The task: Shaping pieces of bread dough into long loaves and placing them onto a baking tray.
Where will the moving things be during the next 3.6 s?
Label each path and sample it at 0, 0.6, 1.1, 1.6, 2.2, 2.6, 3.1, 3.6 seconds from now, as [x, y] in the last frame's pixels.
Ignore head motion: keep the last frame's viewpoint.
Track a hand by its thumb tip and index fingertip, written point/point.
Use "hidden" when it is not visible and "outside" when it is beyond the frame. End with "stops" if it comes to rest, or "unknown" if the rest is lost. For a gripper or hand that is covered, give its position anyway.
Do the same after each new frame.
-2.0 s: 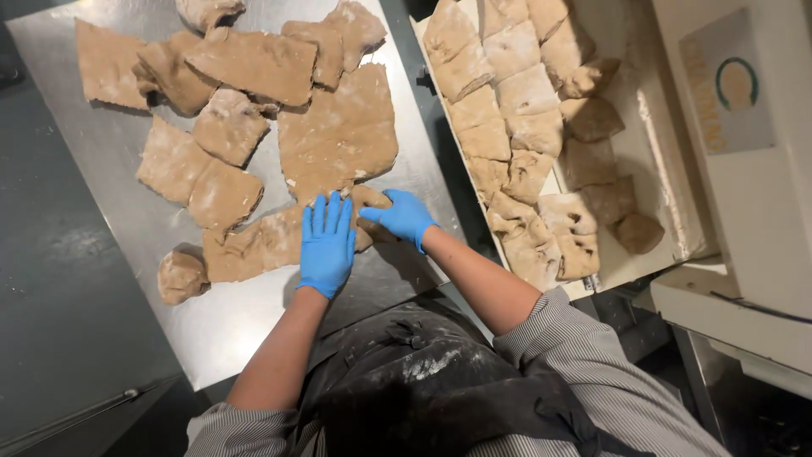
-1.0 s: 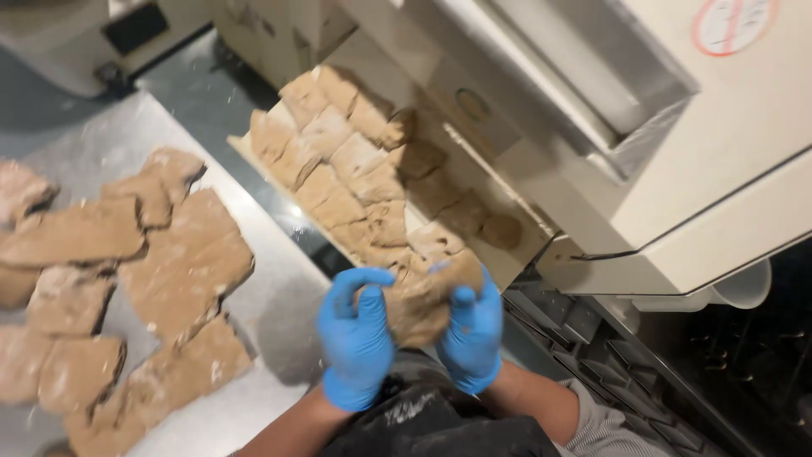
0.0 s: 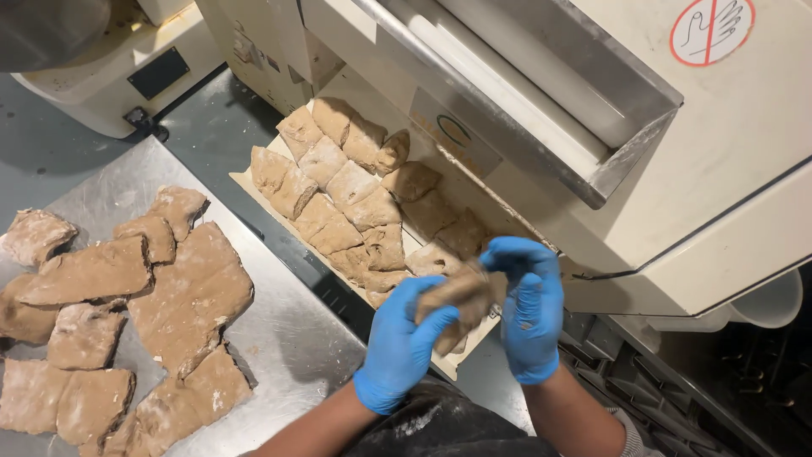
brown dough piece shaped into a loaf: [457, 302] [432, 333] [570, 149] [535, 87] hidden hidden hidden hidden
brown dough piece shaped into a loaf: [216, 383] [216, 383] [216, 383] [216, 383] [232, 388] [251, 392] [328, 382] outside
left hand: [454, 316]/[442, 283] [425, 321]/[413, 325] [381, 325]/[370, 290] [321, 388]/[317, 364] [205, 425]/[179, 404] [220, 416]/[201, 385] [322, 370]/[311, 348] [367, 438]/[381, 408]
right hand: [501, 281]/[483, 259] [466, 339]/[470, 306] [590, 119]/[576, 123] [511, 83]/[517, 73] [228, 371]/[238, 360] [262, 380]/[269, 354] [347, 373]/[350, 338] [464, 428]/[440, 417]

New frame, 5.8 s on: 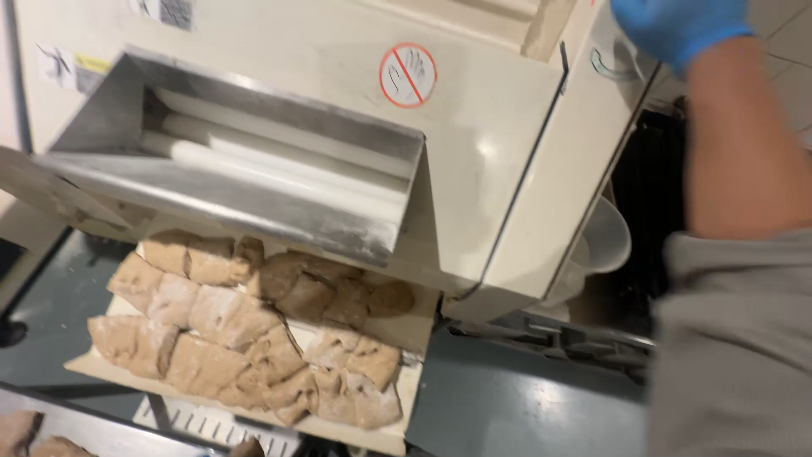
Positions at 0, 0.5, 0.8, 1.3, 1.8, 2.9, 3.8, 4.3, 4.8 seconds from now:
brown dough piece shaped into a loaf: hidden hidden [321, 265] [321, 265] [321, 265] outside outside outside outside
brown dough piece shaped into a loaf: hidden hidden hidden [326, 376] [280, 186] hidden hidden hidden hidden

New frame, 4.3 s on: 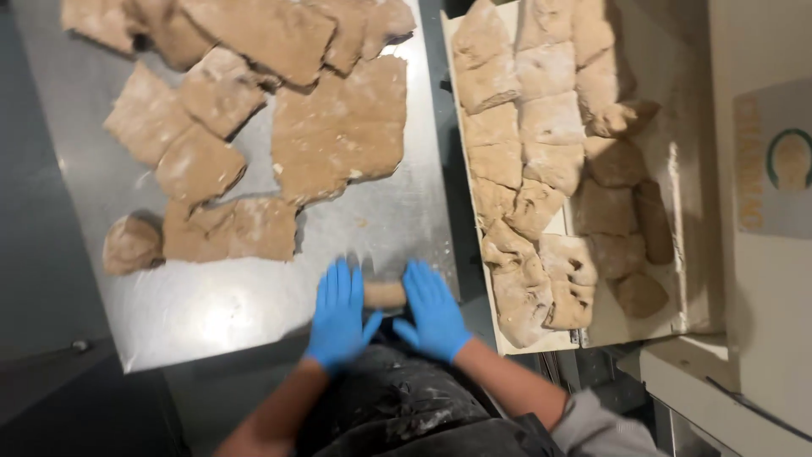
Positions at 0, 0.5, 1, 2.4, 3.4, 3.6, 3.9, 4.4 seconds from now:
brown dough piece shaped into a loaf: [383, 294] [388, 303] [383, 235] [435, 360] outside outside outside hidden
left hand: [379, 314]/[351, 271] [378, 340]/[375, 303] [359, 284]/[354, 281] [432, 383]/[439, 355] outside outside outside [439, 394]/[449, 381]
right hand: [397, 322]/[408, 272] [404, 331]/[411, 288] [478, 214]/[486, 198] [441, 393]/[449, 356] outside outside outside [668, 205]/[664, 203]

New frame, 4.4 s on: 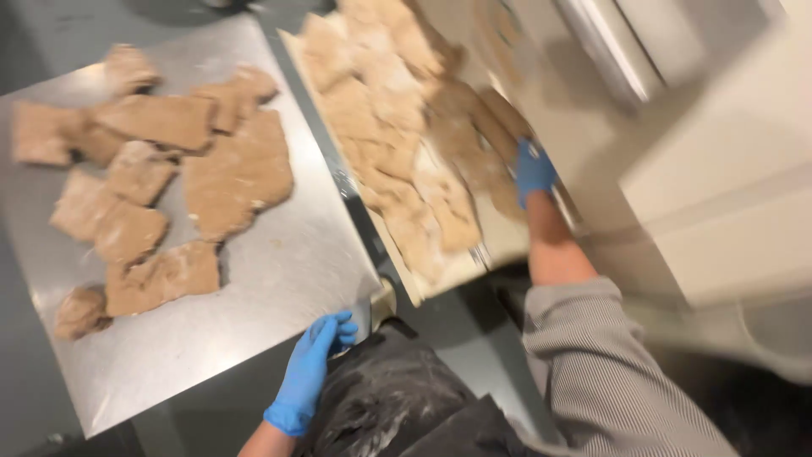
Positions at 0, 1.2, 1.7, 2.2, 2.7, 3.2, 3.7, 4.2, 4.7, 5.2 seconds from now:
brown dough piece shaped into a loaf: [510, 121] hidden [309, 254] [305, 262] [315, 287] [328, 315] [329, 310] [305, 249] [478, 404] outside
left hand: [330, 322]/[349, 317] [309, 286]/[304, 261] [302, 233]/[285, 200] [321, 270]/[285, 226] [310, 328]/[290, 272] [318, 375]/[330, 333] [321, 363]/[336, 335] [301, 289]/[290, 242] [490, 392]/[487, 420] outside
right hand: [522, 138]/[528, 142] [303, 271]/[296, 242] [305, 209]/[314, 176] [310, 246]/[327, 201] [337, 317]/[331, 265] [354, 340]/[338, 297] [347, 329]/[332, 290] [378, 256]/[390, 221] outside outside

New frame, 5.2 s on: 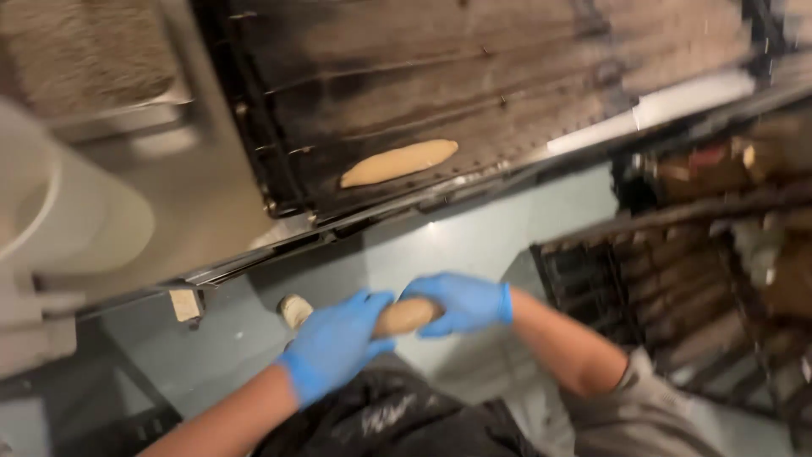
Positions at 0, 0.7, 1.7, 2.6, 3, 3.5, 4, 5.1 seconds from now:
brown dough piece shaped into a loaf: [405, 316] [547, 97] hidden hidden hidden hidden hidden hidden
left hand: [391, 347]/[389, 294] [514, 129]/[520, 101] outside outside outside outside outside outside
right hand: [422, 330]/[403, 300] [554, 119]/[546, 92] outside outside outside outside outside outside

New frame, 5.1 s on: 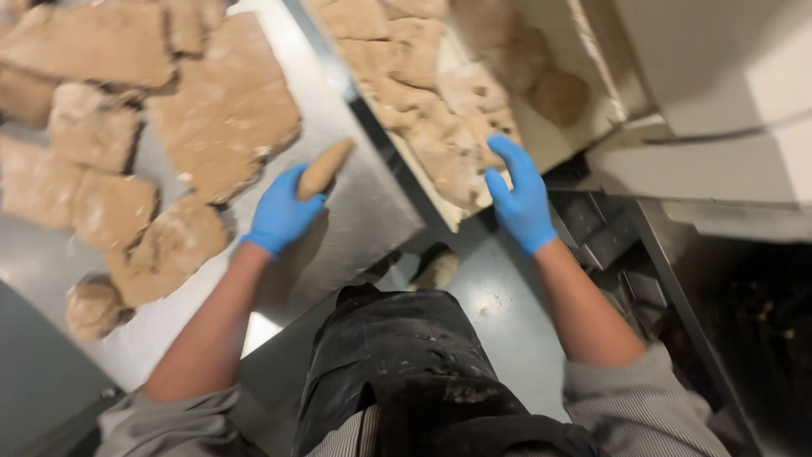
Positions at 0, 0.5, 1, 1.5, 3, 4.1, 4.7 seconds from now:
rolled brown dough log: [320, 174] outside outside outside hidden hidden hidden
large flat dough slab: [223, 112] hidden hidden hidden [241, 111] [279, 148] [259, 155]
small flat dough piece: hidden hidden hidden hidden hidden [454, 222] [475, 258]
left hand: [318, 196]/[306, 170] [759, 402]/[745, 365] outside outside [272, 210]/[245, 186] [347, 150]/[339, 117] [413, 192]/[460, 193]
right hand: [490, 174]/[494, 143] [762, 387]/outside outside outside [256, 109]/[258, 90] [459, 216]/[450, 204] [578, 227]/[521, 200]

